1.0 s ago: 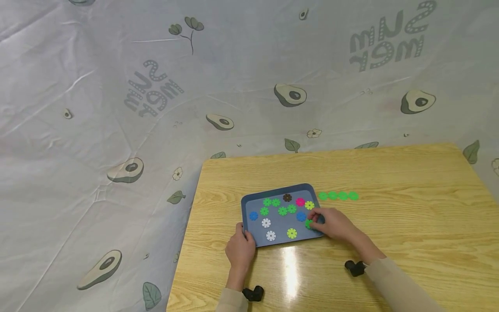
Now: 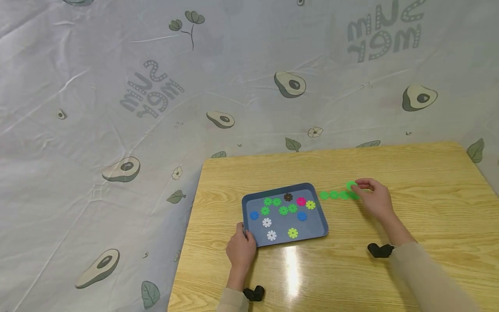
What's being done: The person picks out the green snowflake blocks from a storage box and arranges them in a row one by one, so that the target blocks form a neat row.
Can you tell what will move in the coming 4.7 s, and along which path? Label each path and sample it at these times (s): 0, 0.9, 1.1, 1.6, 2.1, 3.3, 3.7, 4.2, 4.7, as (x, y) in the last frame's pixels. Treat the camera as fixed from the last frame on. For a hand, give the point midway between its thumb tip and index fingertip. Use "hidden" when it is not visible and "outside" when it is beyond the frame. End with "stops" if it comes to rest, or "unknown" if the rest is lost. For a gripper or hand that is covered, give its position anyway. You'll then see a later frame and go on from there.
green snowflake block: (351, 185) (364, 191) stops
right hand: (358, 184) (371, 190) (371, 191) (371, 192) (357, 192) (289, 208) (287, 211) (287, 212) (290, 205)

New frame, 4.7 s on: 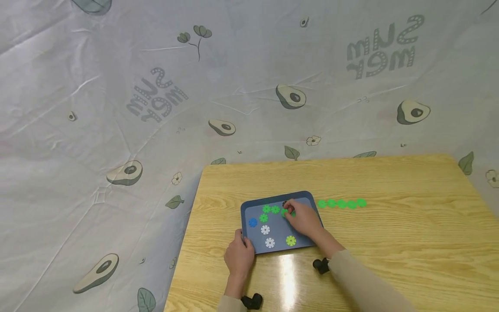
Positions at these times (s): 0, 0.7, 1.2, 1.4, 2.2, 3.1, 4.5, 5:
green snowflake block: (284, 211) (311, 192) (343, 187) (354, 188) (370, 196) (370, 200) stops
right hand: (289, 211) (317, 191) (350, 185) (359, 185) (376, 193) (378, 200) (342, 195) (321, 200)

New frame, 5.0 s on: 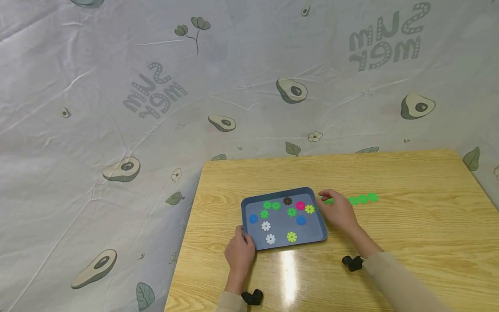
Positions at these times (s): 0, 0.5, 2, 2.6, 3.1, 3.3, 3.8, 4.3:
green snowflake block: (292, 211) (292, 211) (292, 212) (292, 211) (294, 209) (299, 204) (317, 194) (347, 190)
right hand: (322, 197) (305, 204) (297, 212) (297, 212) (299, 208) (303, 204) (323, 193) (353, 188)

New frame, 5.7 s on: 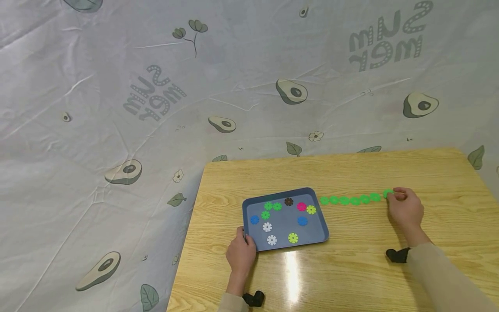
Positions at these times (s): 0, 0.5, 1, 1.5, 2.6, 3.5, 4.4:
right hand: (396, 192) (393, 195) (394, 196) (384, 189) (312, 196) (275, 210) (269, 214)

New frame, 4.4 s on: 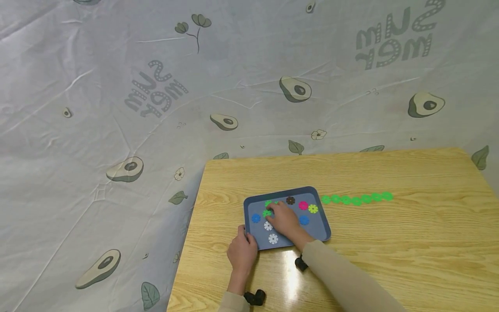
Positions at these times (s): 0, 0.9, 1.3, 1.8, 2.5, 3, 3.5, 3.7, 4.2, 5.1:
green snowflake block: (267, 213) (267, 215) (270, 209) (280, 200) (303, 190) (321, 186) (347, 184) (357, 184) (378, 187) (398, 191)
right hand: (271, 213) (271, 214) (274, 210) (285, 199) (308, 189) (327, 185) (352, 183) (363, 182) (385, 184) (406, 190)

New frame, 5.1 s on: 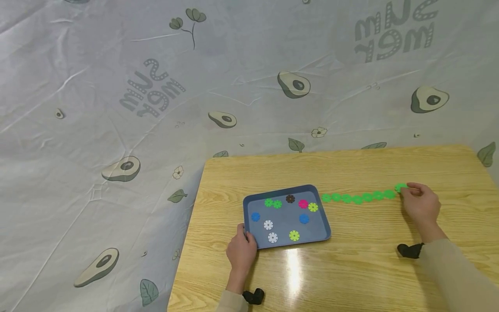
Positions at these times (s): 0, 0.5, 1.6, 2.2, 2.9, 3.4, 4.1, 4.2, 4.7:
right hand: (409, 187) (410, 191) (412, 194) (396, 187) (352, 183) (325, 188) (296, 196) (293, 198) (284, 203)

